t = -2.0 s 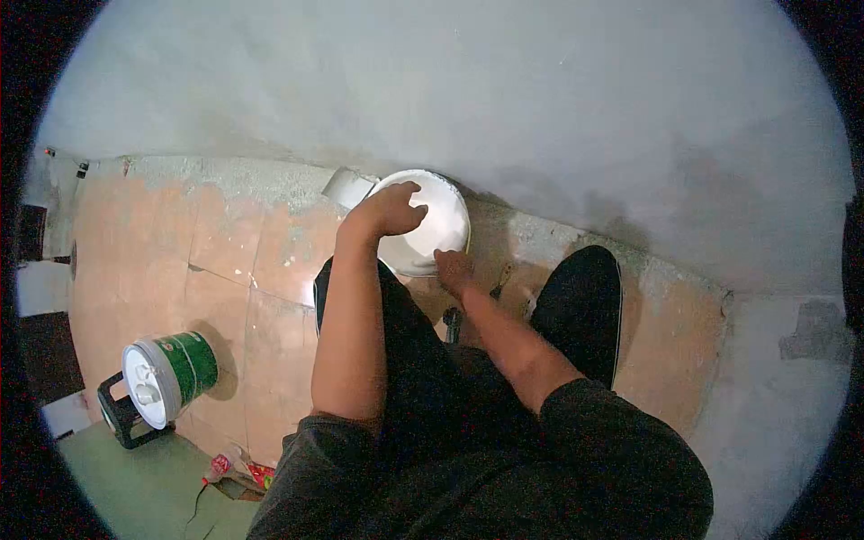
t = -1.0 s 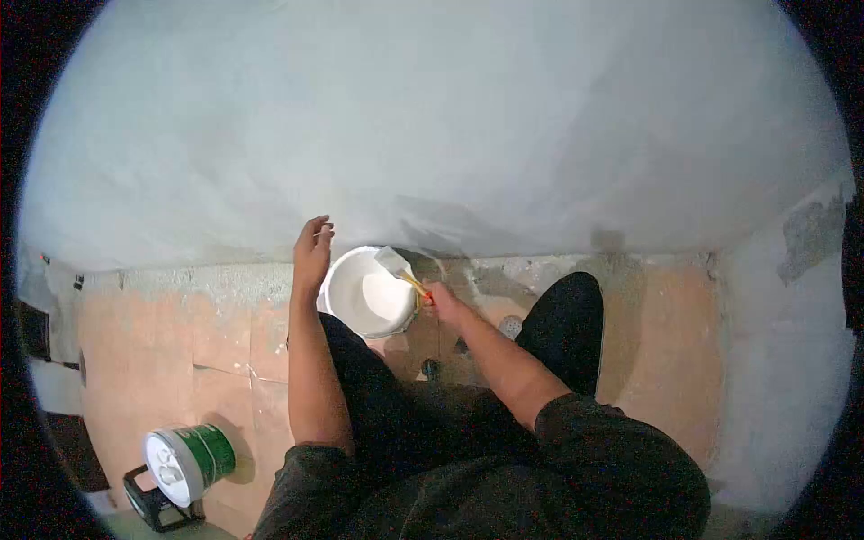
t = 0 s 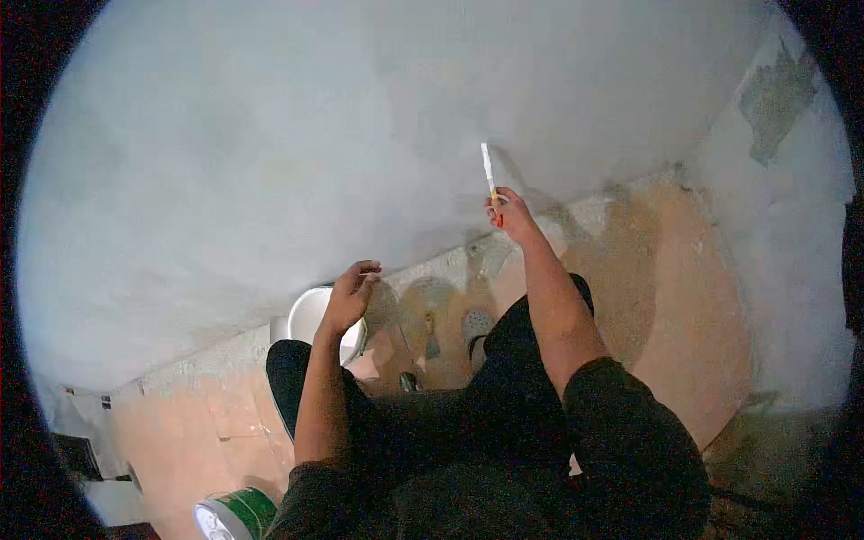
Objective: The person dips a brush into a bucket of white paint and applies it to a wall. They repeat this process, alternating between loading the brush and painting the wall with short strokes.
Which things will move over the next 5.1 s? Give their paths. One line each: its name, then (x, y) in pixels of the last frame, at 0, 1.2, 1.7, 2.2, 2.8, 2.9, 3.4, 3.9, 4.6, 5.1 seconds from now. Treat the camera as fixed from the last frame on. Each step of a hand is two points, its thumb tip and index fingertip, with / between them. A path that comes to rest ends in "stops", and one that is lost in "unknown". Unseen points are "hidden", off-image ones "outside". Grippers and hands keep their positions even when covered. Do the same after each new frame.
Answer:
paintbrush with yellow handle: (491, 182) (489, 173) (487, 159) (493, 201) (489, 129) (502, 160) (494, 208) (525, 135) (496, 191) (535, 134)
left hand: (373, 275)/(376, 266) (416, 224)/(422, 215) (414, 230)/(420, 221) (432, 226)/(438, 221) (440, 222)/(451, 207) (450, 239)/(459, 225) (451, 252)/(461, 234) (456, 248)/(465, 226) (452, 220)/(463, 201) (467, 231)/(478, 208)
right hand: (489, 201)/(489, 193) (491, 176)/(500, 186) (487, 161)/(494, 172) (493, 201)/(500, 217) (492, 132)/(497, 148) (494, 161)/(500, 174) (489, 209)/(509, 212) (530, 136)/(537, 156) (495, 189)/(503, 202) (540, 132)/(540, 153)

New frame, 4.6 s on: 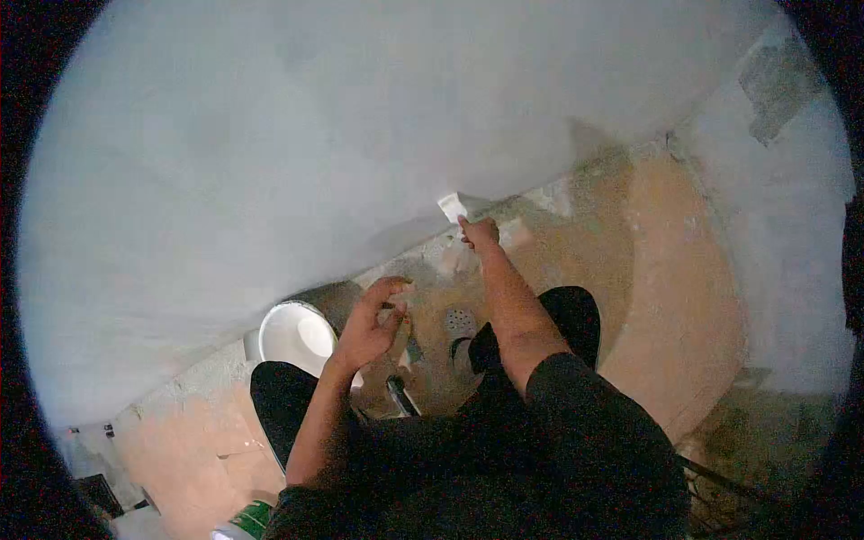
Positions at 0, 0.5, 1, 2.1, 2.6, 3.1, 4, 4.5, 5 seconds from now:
paintbrush with yellow handle: (458, 215) (499, 170) (474, 204) (427, 179) (430, 220) (419, 182) (424, 210) (427, 215) (403, 153)
left hand: (398, 307)/(408, 286) (412, 323)/(423, 301) (412, 318)/(423, 297) (392, 316)/(400, 294) (396, 318)/(407, 300) (400, 330)/(408, 310) (377, 316)/(386, 297) (379, 318)/(387, 300) (384, 320)/(392, 303)
right hand: (457, 214)/(465, 226) (504, 168)/(504, 189) (472, 205)/(482, 225) (425, 183)/(425, 202) (427, 223)/(432, 237) (419, 180)/(425, 203) (421, 213)/(420, 227) (426, 210)/(432, 223) (404, 160)/(408, 182)

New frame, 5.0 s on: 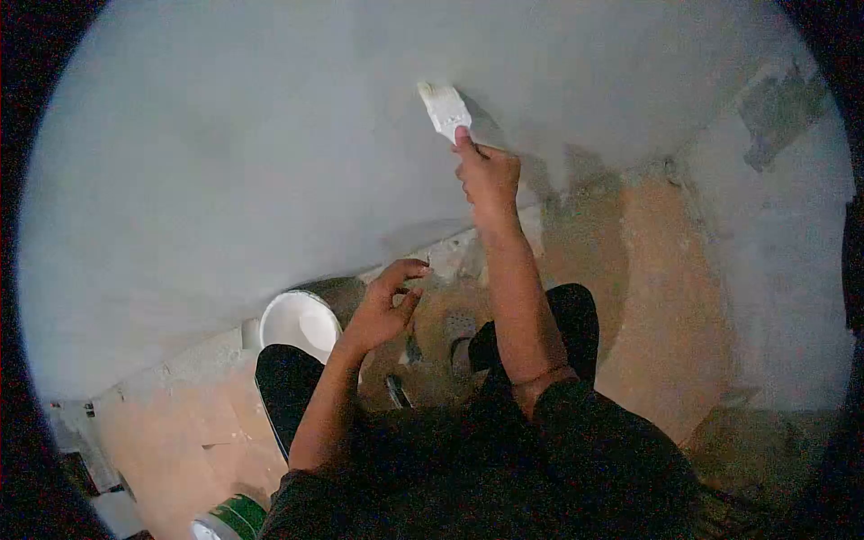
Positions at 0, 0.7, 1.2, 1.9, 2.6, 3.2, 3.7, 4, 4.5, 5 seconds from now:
paintbrush with yellow handle: (455, 127) (444, 210) (445, 132) (439, 199) (447, 232) (464, 154) (465, 168) (463, 194) (469, 210) (502, 157)
left hand: (417, 289)/(427, 272) (416, 291)/(426, 271) (419, 295)/(429, 275) (406, 298)/(416, 279) (416, 292)/(431, 269) (421, 302)/(433, 281) (407, 294)/(418, 273) (411, 282)/(425, 256) (419, 279)/(432, 255) (432, 293)/(444, 272)
right hand: (457, 131)/(454, 156) (444, 204)/(444, 231) (448, 133)/(449, 162) (435, 202)/(433, 219) (447, 229)/(448, 241) (478, 148)/(472, 171) (465, 167)/(460, 186) (462, 190)/(464, 210) (465, 209)/(479, 213) (509, 147)/(511, 161)

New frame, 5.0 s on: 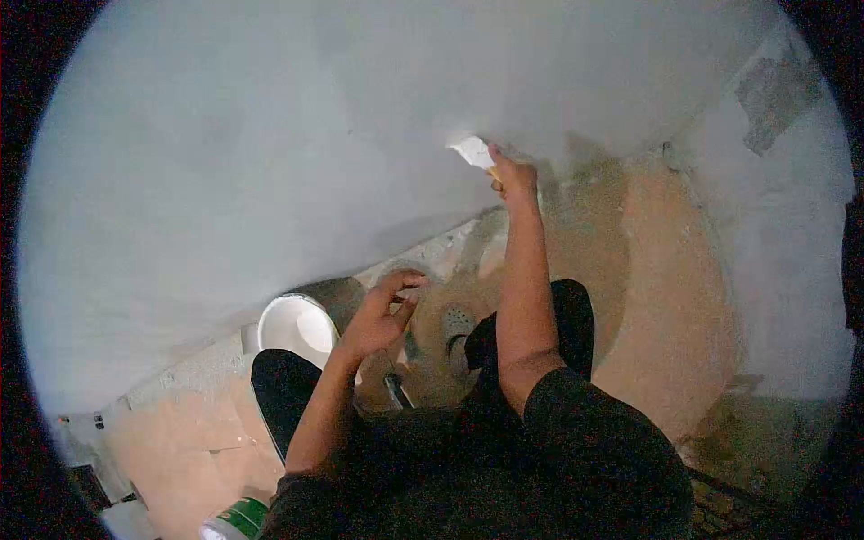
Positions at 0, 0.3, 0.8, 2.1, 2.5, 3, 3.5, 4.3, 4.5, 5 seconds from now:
paintbrush with yellow handle: (483, 161) (476, 156) (465, 214) (419, 248) (335, 262) (284, 297) (283, 309) stops
left hand: (414, 301)/(424, 281) (401, 303)/(413, 282) (405, 293)/(417, 273) (348, 286)/(355, 271) (275, 273)/(274, 263) (230, 313)/(228, 306) (221, 319)/(219, 307) (214, 322)/(213, 314) (213, 319)/(213, 312) (223, 316)/(219, 307)
right hand: (489, 151)/(493, 165) (476, 155)/(474, 174) (465, 205)/(481, 220) (419, 249)/(428, 261) (336, 261)/(348, 271) (286, 302)/(295, 303) (280, 315)/(287, 312) (295, 323)/(300, 317) (296, 322)/(300, 316) (286, 310)/(287, 309)

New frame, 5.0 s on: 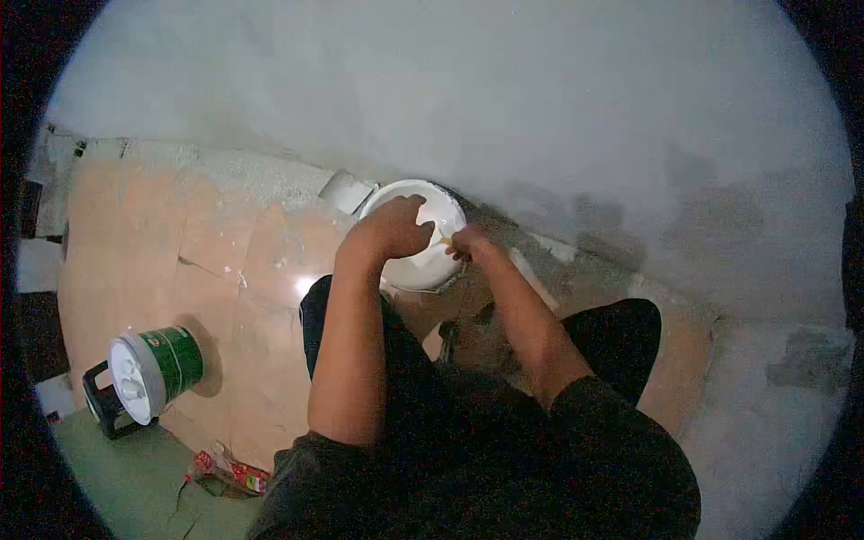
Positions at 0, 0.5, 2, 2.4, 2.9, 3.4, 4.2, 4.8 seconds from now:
paintbrush with yellow handle: (443, 240) (458, 270) (456, 263) (457, 266) (454, 268) (453, 270) (449, 269) (541, 265)
left hand: (431, 226)/(418, 202) (460, 239)/(450, 213) (450, 242)/(440, 217) (454, 243)/(443, 218) (452, 244)/(441, 220) (455, 246)/(443, 220) (451, 234)/(438, 199) (517, 211)/(516, 164)
right hand: (447, 241)/(449, 243) (457, 293)/(462, 289) (468, 283)/(467, 287) (468, 288)/(469, 281) (463, 295)/(465, 286) (461, 292)/(464, 287) (453, 285)/(449, 289) (546, 277)/(528, 280)

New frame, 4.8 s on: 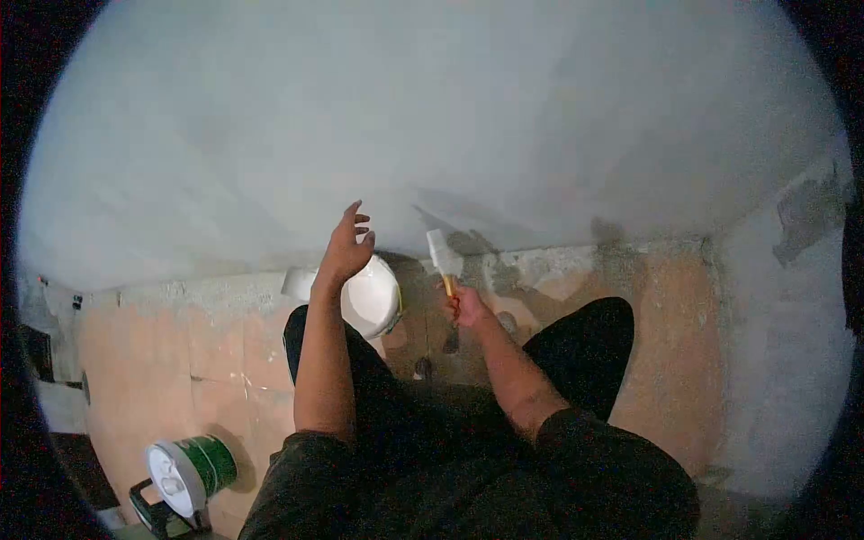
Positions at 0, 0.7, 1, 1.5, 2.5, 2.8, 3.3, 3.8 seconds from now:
paintbrush with yellow handle: (445, 270) (551, 151) (573, 98) (533, 153) (513, 186) (549, 76) (543, 79) (523, 151)
left hand: (369, 233)/(358, 203) (459, 249)/(470, 215) (478, 233)/(487, 194) (474, 232)/(482, 191) (467, 241)/(474, 194) (482, 245)/(492, 201) (495, 255)/(508, 210) (480, 259)/(489, 207)
right hand: (454, 278)/(440, 286) (553, 180)/(563, 171) (574, 131)/(586, 117) (542, 171)/(547, 164) (519, 198)/(520, 186) (563, 94)/(565, 87) (541, 120)/(553, 95) (531, 167)/(532, 158)

